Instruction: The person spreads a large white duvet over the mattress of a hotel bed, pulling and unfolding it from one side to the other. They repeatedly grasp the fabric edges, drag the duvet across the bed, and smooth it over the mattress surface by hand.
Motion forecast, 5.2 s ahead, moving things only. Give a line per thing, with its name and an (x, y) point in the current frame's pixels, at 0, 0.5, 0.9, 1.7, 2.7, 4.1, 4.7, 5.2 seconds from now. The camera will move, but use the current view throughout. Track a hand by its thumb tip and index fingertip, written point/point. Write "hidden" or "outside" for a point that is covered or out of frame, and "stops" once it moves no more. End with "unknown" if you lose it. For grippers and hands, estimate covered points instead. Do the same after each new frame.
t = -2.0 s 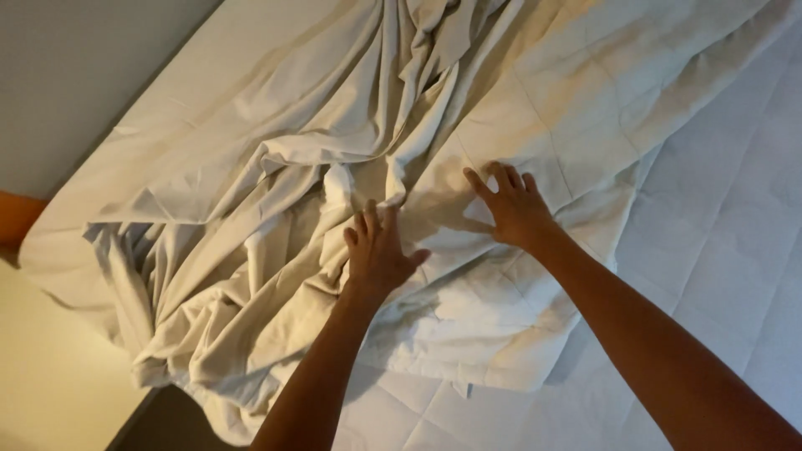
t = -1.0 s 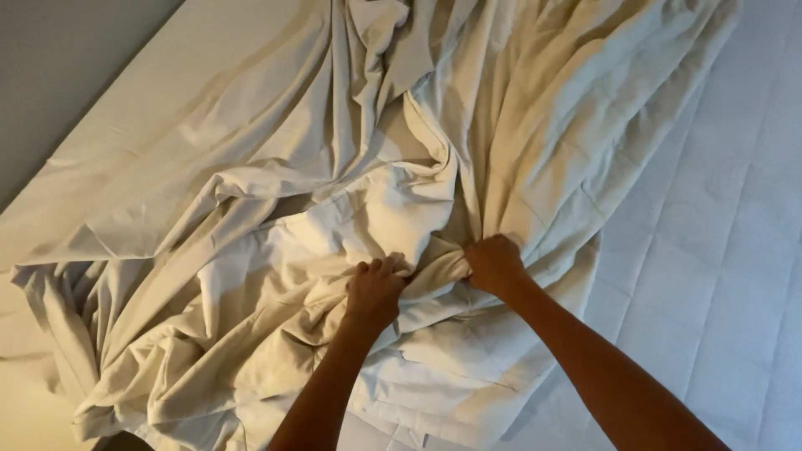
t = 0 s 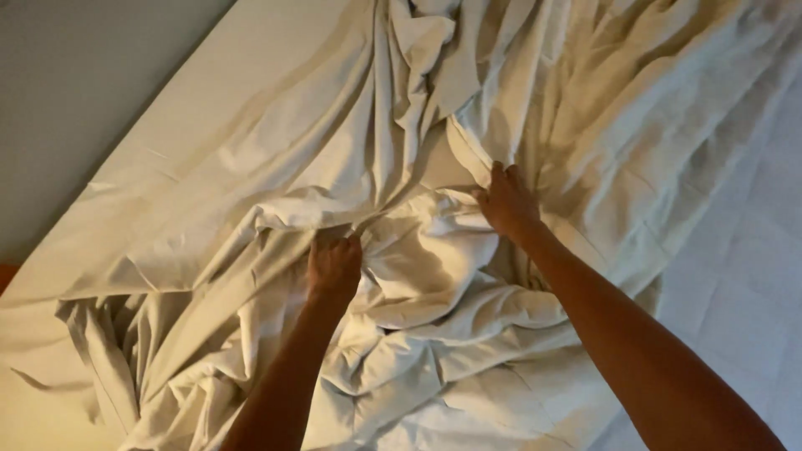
white quilted duvet: (526, 251) (508, 195) (485, 196) (470, 230) (434, 276) (439, 312) (426, 328) (421, 335)
crumpled light grey sheet: (307, 175) (305, 138) (291, 143) (189, 218) stops
left hand: (357, 255)/(352, 243) (295, 212)/(284, 194) (311, 210)/(297, 183) (368, 307)/(360, 300) (350, 447)/(349, 431) outside outside/(302, 450) (301, 437)/(277, 419)
right hand: (476, 192)/(497, 165) (436, 113)/(440, 127) (420, 117)/(429, 94) (424, 408)/(417, 371) (417, 386)/(414, 352) (408, 376)/(388, 340) (430, 429)/(415, 411) (340, 392)/(339, 357)

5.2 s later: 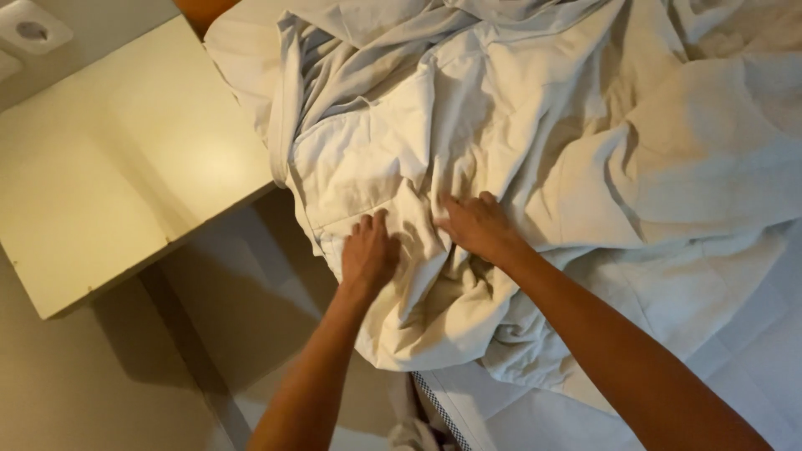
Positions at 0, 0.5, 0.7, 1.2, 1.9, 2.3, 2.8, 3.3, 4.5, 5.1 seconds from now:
white quilted duvet: (551, 188) (526, 169) (513, 163) (513, 157) (523, 174) (553, 194) (579, 197) (568, 188) (579, 245) (574, 251)
left hand: (398, 237)/(385, 214) (346, 178)/(336, 148) (360, 168)/(341, 134) (318, 146)/(311, 137) (350, 156)/(352, 114) (423, 248)/(405, 222) (430, 295)/(432, 285) (460, 341)/(471, 320) (476, 411)/(482, 378) (509, 407)/(513, 374)
right hand: (438, 224)/(446, 200) (415, 165)/(409, 134) (395, 142)/(381, 112) (412, 123)/(411, 82) (544, 127)/(527, 86) (484, 266)/(494, 236) (598, 272)/(597, 261) (542, 305)/(538, 298) (524, 442)/(516, 437) outside

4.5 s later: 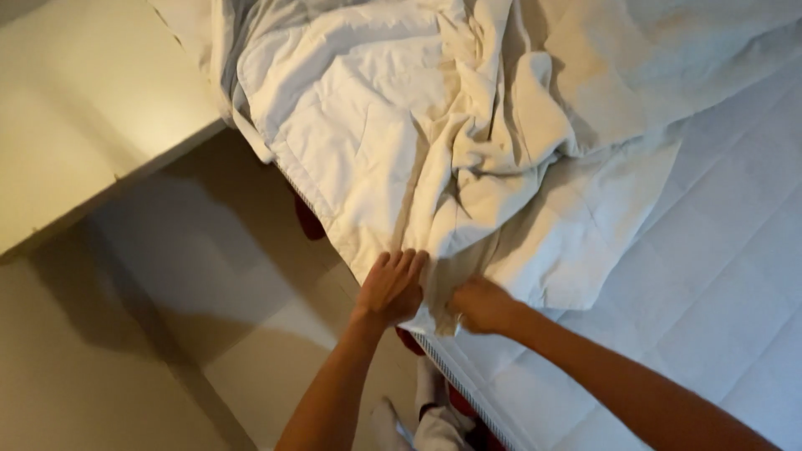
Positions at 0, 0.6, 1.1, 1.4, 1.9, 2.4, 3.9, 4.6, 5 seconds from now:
white quilted duvet: (489, 125) (485, 131) (490, 144) (504, 134) (504, 130) (498, 137) (565, 81) outside outside
left hand: (417, 286)/(420, 257) (447, 279)/(446, 249) (427, 265)/(425, 254) (394, 207)/(394, 211) (459, 162)/(433, 127) (427, 151)/(422, 142) (435, 59)/(422, 32) (557, 111)/(542, 43) (769, 189)/(752, 88)
right hand: (467, 317)/(461, 315) (476, 343)/(473, 338) (520, 248)/(512, 219) (530, 189)/(539, 142) (537, 184)/(538, 181) (523, 132)/(546, 102) (546, 77)/(559, 57) (660, 107)/(679, 85) outside

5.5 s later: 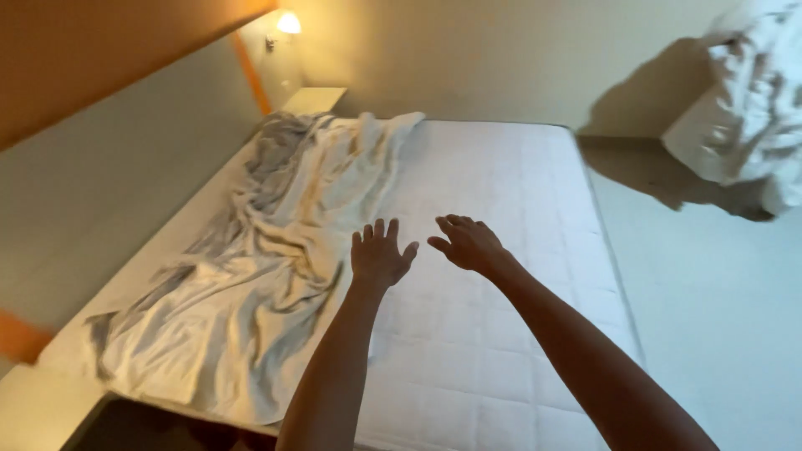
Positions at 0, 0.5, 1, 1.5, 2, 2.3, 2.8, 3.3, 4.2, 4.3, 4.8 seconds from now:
left hand: (416, 246)/(392, 220) (589, 261)/(572, 235) (679, 243)/(661, 219) (735, 202)/(712, 184) (740, 168)/(709, 158) (699, 146)/(673, 137) (656, 108)/(636, 102) (618, 87)/(602, 83) (547, 58)/(535, 55) (537, 56)/(525, 55) (496, 54)/(485, 54)
right hand: (432, 241)/(442, 219) (599, 263)/(610, 245) (709, 244)/(726, 232) (756, 202)/(767, 190) (777, 168)/(778, 160) (732, 139)/(729, 136) (676, 102)/(675, 101) (639, 81)/(636, 82) (554, 54)/(547, 52) (546, 54)/(539, 53) (503, 43)/(495, 46)

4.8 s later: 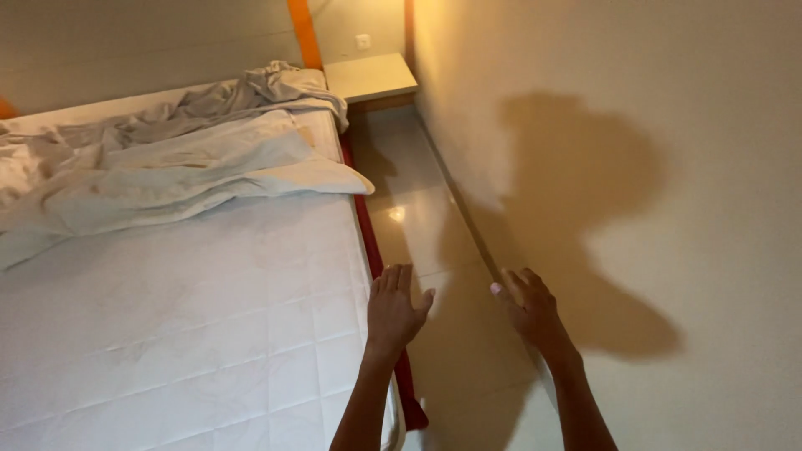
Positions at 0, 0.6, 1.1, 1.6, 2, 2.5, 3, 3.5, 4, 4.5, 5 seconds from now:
white quilted duvet: (150, 175) (150, 175) (150, 175) (150, 175) (150, 175) (150, 175) (150, 175) (198, 174) (207, 178) (215, 168) (223, 156)
left hand: (431, 291)/(406, 265) (417, 185)/(388, 165) (377, 147)/(349, 131) (351, 117)/(325, 109) (325, 117)/(300, 115) (302, 123)/(277, 122) (281, 139)/(259, 136) (271, 151)/(252, 153) (274, 161)/(271, 163) (306, 156)/(303, 158) (286, 135)/(272, 135)
right hand: (497, 286)/(507, 272) (440, 178)/(448, 163) (397, 138)/(398, 130) (371, 101)/(366, 92) (351, 105)/(341, 97) (321, 120)/(308, 114) (282, 134)/(270, 136) (268, 137)/(264, 137) (278, 141)/(276, 141) (318, 136)/(312, 139) (283, 141)/(274, 137)

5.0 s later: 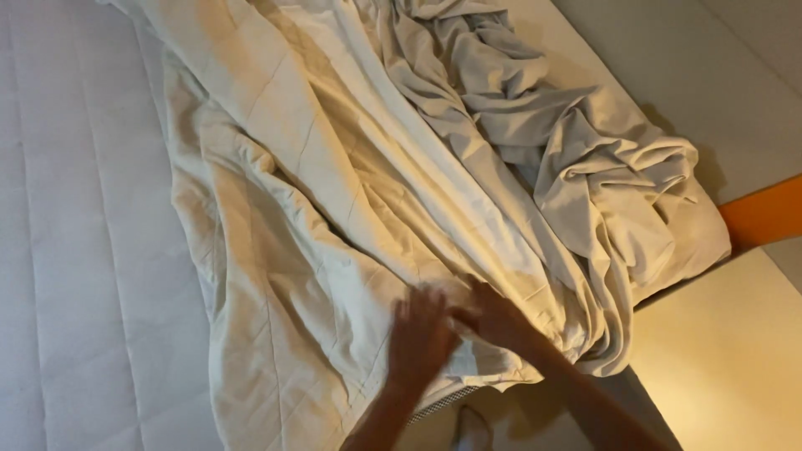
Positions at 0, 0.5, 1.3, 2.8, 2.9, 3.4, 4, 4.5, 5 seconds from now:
white quilted duvet: (338, 213) (356, 240) (354, 248) (383, 187) (383, 187) (376, 174) (386, 161) (386, 164) (402, 186)
crumpled light grey sheet: (539, 132) (539, 132) (539, 132) (539, 132) (539, 132) (577, 125) (595, 132) (607, 124) (607, 124)
left hand: (458, 327)/(442, 292) (373, 380)/(369, 387) (380, 434)/(350, 400) (519, 269)/(507, 230) (516, 260)/(504, 223) (484, 234)/(474, 204) (502, 210)/(496, 175) (503, 215)/(488, 182) (501, 210)/(479, 182)
right hand: (455, 310)/(469, 276) (499, 382)/(503, 367) (535, 305)/(571, 290) (539, 230)/(528, 214) (534, 226)/(524, 209) (557, 187)/(554, 176) (624, 166)/(633, 162) (554, 178)/(554, 167) (556, 183)/(560, 182)

